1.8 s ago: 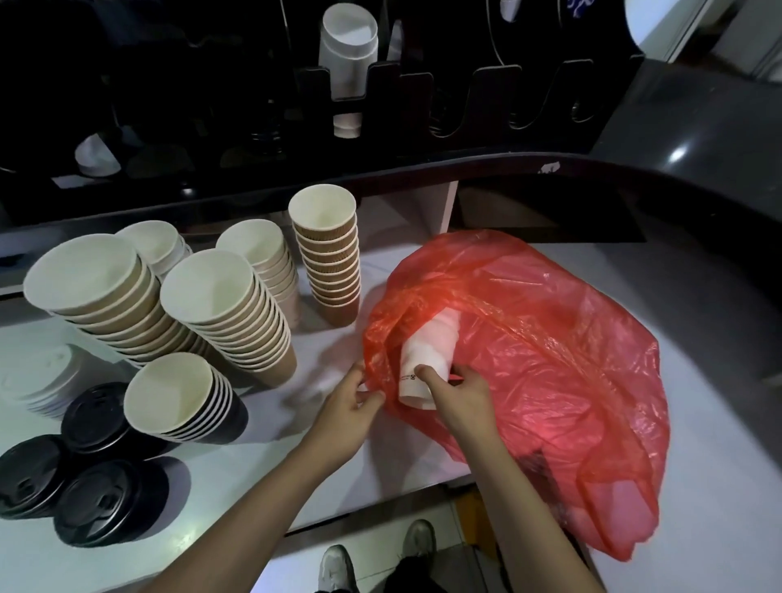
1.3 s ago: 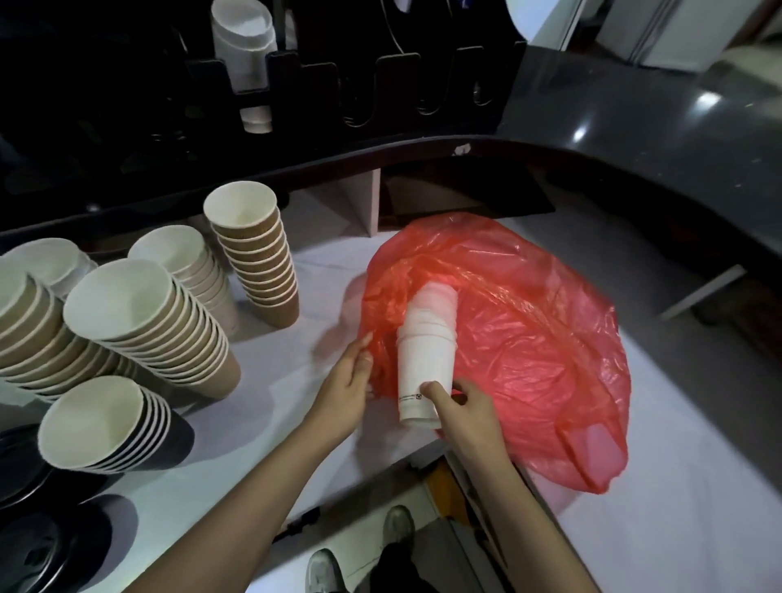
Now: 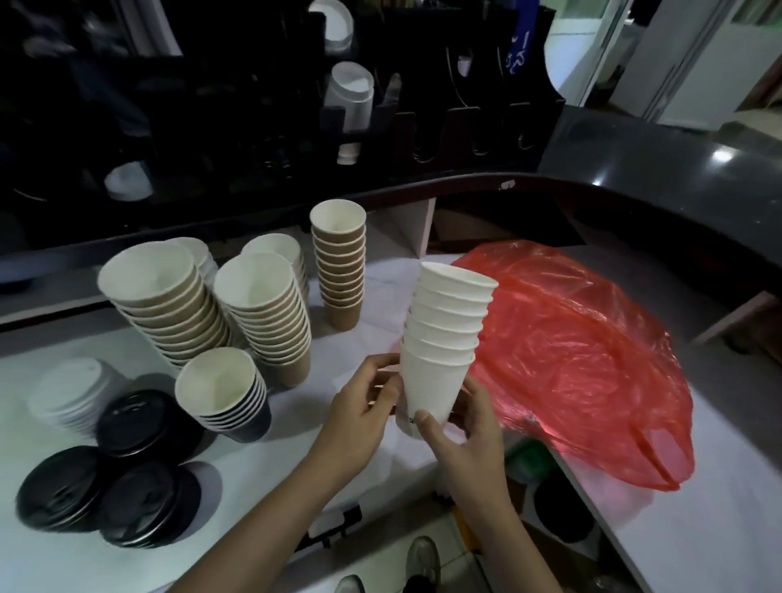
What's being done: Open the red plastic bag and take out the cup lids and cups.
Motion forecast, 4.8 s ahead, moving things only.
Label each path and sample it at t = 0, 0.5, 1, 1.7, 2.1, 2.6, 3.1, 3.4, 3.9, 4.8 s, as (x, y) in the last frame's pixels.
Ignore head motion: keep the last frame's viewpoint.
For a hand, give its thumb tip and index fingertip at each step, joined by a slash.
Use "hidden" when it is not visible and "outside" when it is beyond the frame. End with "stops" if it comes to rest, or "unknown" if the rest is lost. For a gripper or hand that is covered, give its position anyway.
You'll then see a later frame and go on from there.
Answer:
red plastic bag: (572, 355) (572, 355) (572, 355) (572, 355) (572, 355) (572, 355) (572, 355) (567, 344) (549, 356) (687, 431)
stack of white paper cups: (440, 346) (368, 334) (355, 332) (344, 325) stops
left hand: (398, 376)/(404, 356) (350, 380)/(339, 349) (342, 381)/(329, 347) (342, 393)/(331, 358) (365, 400)/(363, 369) (399, 389)/(411, 363) (469, 327)/(478, 296) (503, 293)/(499, 246) (499, 341)/(487, 343) (620, 387)/(613, 365)
right hand: (419, 413)/(450, 368) (351, 399)/(377, 353) (352, 378)/(364, 337) (346, 371)/(360, 339) (379, 382)/(388, 349) (448, 385)/(446, 360) (626, 344)/(626, 323) (683, 332)/(679, 310) (623, 374)/(606, 370) (756, 476)/(747, 473)

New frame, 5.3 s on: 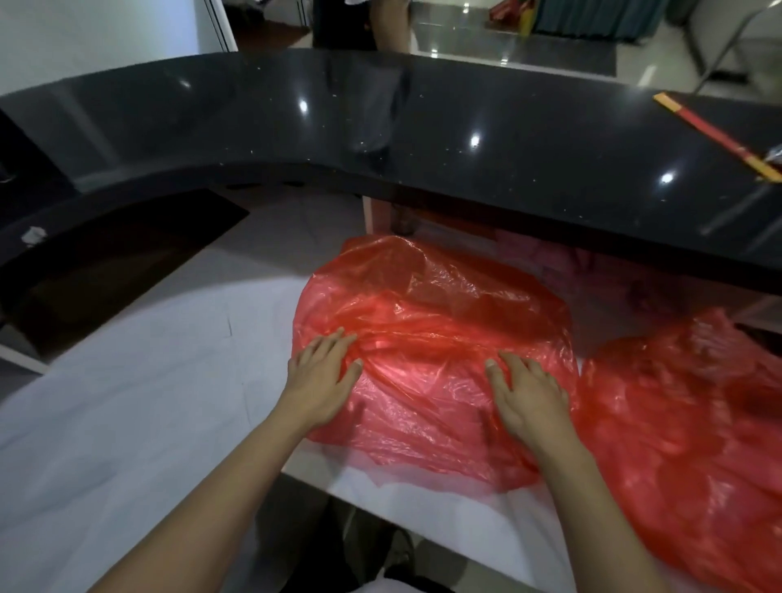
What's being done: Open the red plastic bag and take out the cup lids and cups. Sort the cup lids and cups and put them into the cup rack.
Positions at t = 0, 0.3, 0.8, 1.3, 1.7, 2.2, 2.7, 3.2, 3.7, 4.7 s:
red plastic bag: (434, 361) (433, 362) (440, 356) (416, 349) (416, 349) (416, 349) (416, 349) (416, 349) hidden hidden
left hand: (358, 356)/(355, 329) (354, 354)/(353, 323) (321, 363)/(325, 336) (235, 393)/(241, 366) (135, 462)/(137, 434) outside outside unknown
right hand: (491, 362)/(499, 352) (481, 345)/(489, 329) (401, 347)/(399, 322) (297, 370)/(282, 351) (190, 426)/(171, 410) outside outside outside unknown

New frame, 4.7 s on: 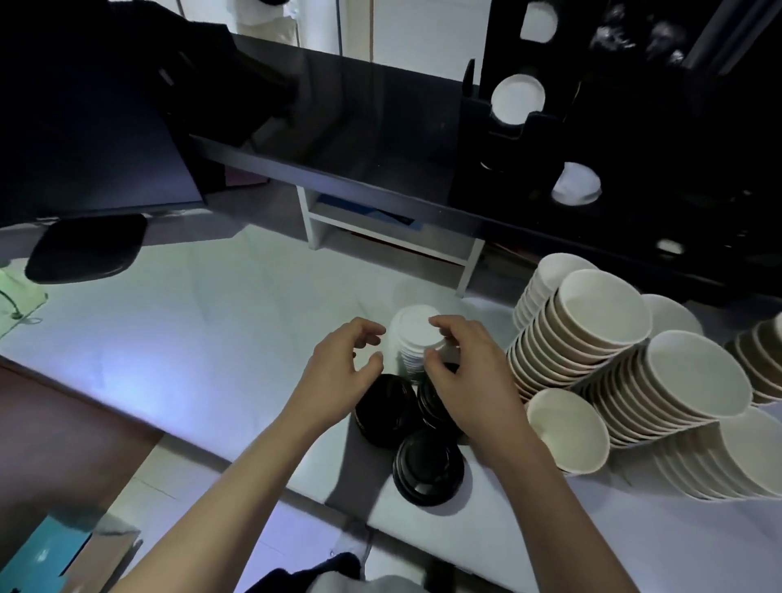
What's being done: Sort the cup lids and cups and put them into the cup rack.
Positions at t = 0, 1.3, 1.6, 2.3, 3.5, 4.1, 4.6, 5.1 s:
stack of white lids: (415, 339) (402, 346) (401, 345) (419, 350) stops
small bunch of white lids: hidden (416, 326) (417, 323) (426, 281) (615, 126) (580, 145) (566, 168) (567, 173)
left hand: (379, 355)/(384, 333) (397, 356)/(399, 318) (398, 353)/(399, 321) (394, 315)/(397, 286) (527, 224)/(541, 190) (531, 227)/(545, 198) (523, 236)/(534, 210) (513, 238)/(524, 212)
right hand: (430, 349)/(430, 317) (393, 347)/(419, 296) (395, 342)/(419, 292) (397, 301)/(426, 244) (590, 141)/(648, 55) (576, 167)/(595, 95) (554, 188)/(577, 124) (558, 193)/(576, 154)

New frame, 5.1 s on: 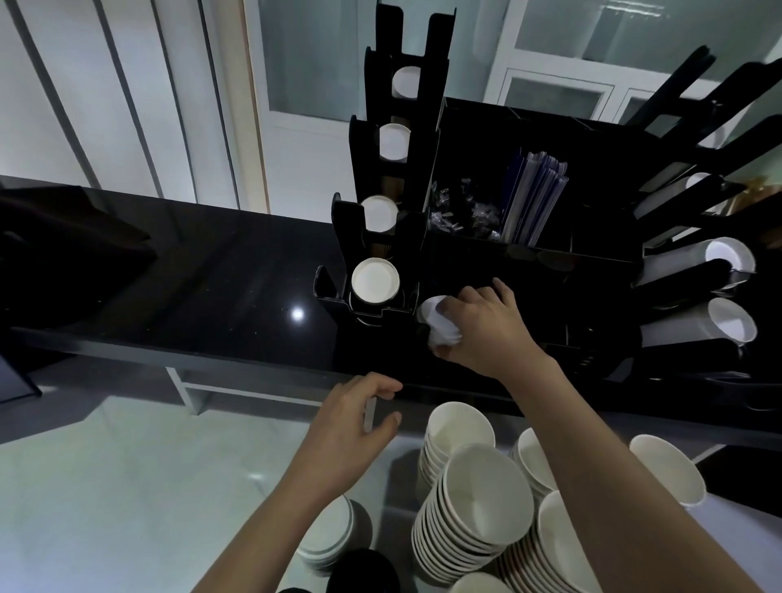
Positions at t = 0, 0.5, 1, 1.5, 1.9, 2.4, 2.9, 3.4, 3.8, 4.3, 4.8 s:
stack of white lids: (328, 533) (328, 533) (328, 533) (328, 533) (317, 522) (315, 519) (322, 506) (312, 483) (302, 495) (332, 480) (350, 446)
left hand: (396, 415)/(402, 387) (397, 429)/(402, 400) (359, 464)/(364, 436) (284, 512)/(290, 481) (249, 535)/(257, 502) (235, 543)/(243, 509) (251, 540)/(255, 499) (290, 553)/(262, 453) (285, 582)/(261, 453) (321, 582)/(286, 430) (356, 532)/(321, 397)
right hand: (432, 349)/(441, 309) (440, 345)/(441, 320) (385, 394)/(385, 370) (325, 480)/(325, 452) (292, 563)/(312, 477) (298, 575)/(308, 489) (298, 551)/(318, 465) (282, 531)/(314, 446) (273, 562)/(308, 457) (318, 562)/(345, 440) (389, 487)/(414, 390)

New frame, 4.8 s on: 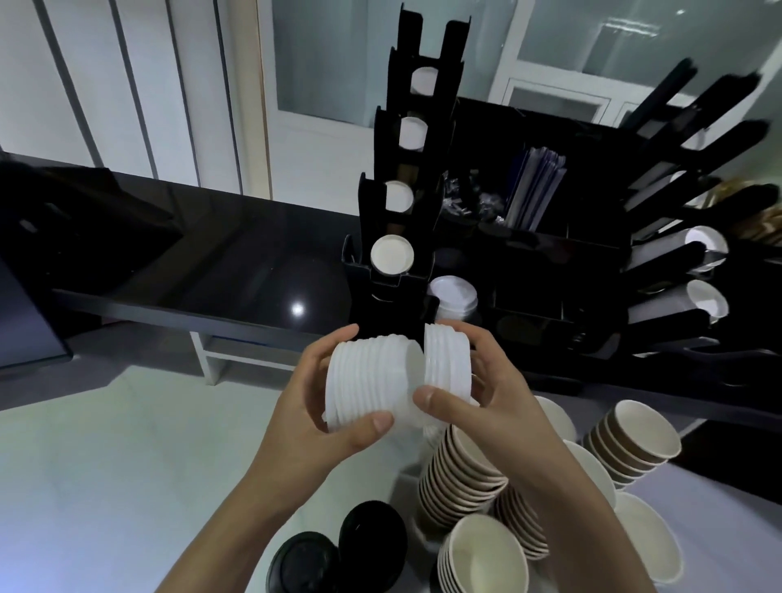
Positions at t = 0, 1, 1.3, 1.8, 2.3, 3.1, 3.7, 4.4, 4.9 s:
stack of white lids: (376, 383) (395, 352) (395, 355) (396, 358) (399, 359) stops
small bunch of white lids: (447, 364) (463, 265) (452, 271) (449, 286) (452, 282) (452, 274) (452, 274) hidden hidden
small bunch of white lids: hidden hidden hidden hidden hidden hidden (478, 303) (454, 267) (452, 279)
left hand: (390, 431)/(358, 332) (422, 388)/(387, 311) (421, 393)/(388, 313) (422, 393)/(388, 314) (425, 397)/(393, 316) (430, 383)/(401, 312) (420, 378)/(394, 313) stops
right hand: (415, 402)/(434, 330) (452, 301)/(462, 235) (448, 304)/(455, 243) (441, 313)/(447, 267) (452, 298)/(457, 257) (419, 365)/(422, 319) (455, 311)/(478, 271) (440, 290)/(457, 230) (444, 307)/(453, 265)

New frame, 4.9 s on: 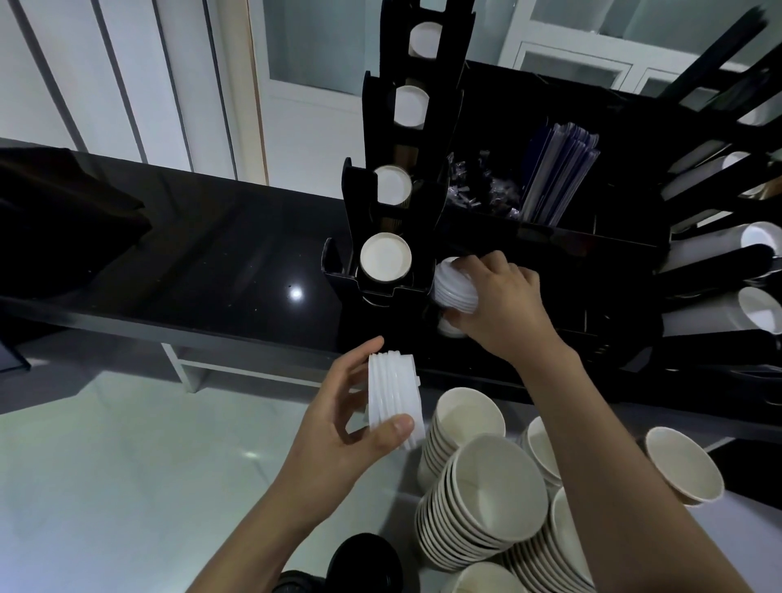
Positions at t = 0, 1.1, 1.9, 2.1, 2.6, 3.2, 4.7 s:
stack of white lids: (395, 399) (434, 371) (490, 259) (471, 252) (462, 267) (469, 267) (468, 285)
left hand: (413, 426)/(383, 342) (457, 418)/(417, 323) (434, 425)/(410, 341) (423, 424)/(410, 357) (418, 426)/(411, 366) (420, 434)/(412, 372) (289, 585)/(308, 552)
right hand: (446, 317)/(457, 267) (427, 393)/(421, 335) (460, 287)/(509, 226) (451, 281)/(487, 212) (443, 289)/(470, 247) (460, 291)/(491, 236) (326, 563)/(329, 512)

